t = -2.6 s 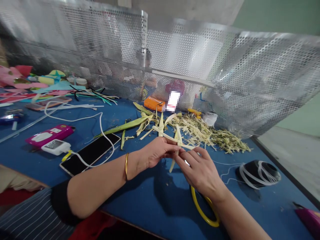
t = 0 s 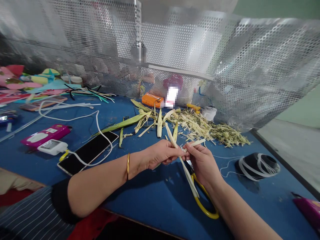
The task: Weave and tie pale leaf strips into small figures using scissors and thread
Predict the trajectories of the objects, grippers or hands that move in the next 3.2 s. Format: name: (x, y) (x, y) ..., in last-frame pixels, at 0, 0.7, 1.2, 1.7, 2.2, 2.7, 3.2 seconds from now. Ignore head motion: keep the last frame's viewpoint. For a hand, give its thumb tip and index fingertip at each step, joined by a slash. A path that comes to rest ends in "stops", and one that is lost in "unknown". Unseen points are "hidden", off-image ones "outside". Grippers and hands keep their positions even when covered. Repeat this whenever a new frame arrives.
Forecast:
crossed pale leaf strips: (181, 154) (182, 164) (183, 163) (175, 145) (179, 150) (182, 153) (175, 137)
thin white thread: (220, 157) (227, 158) (224, 158) (215, 154) (221, 155) (222, 154) (194, 143)
left hand: (189, 151)/(182, 160) (192, 160)/(188, 171) (192, 162)/(190, 171) (182, 144)/(177, 149) (184, 145)/(182, 155) (190, 155)/(185, 162) (182, 140)/(181, 139)
right hand: (185, 143)/(185, 149) (187, 144)/(184, 148) (189, 143)/(187, 148) (180, 151)/(185, 161) (191, 138)/(185, 146) (187, 142)/(186, 147) (198, 142)/(194, 146)

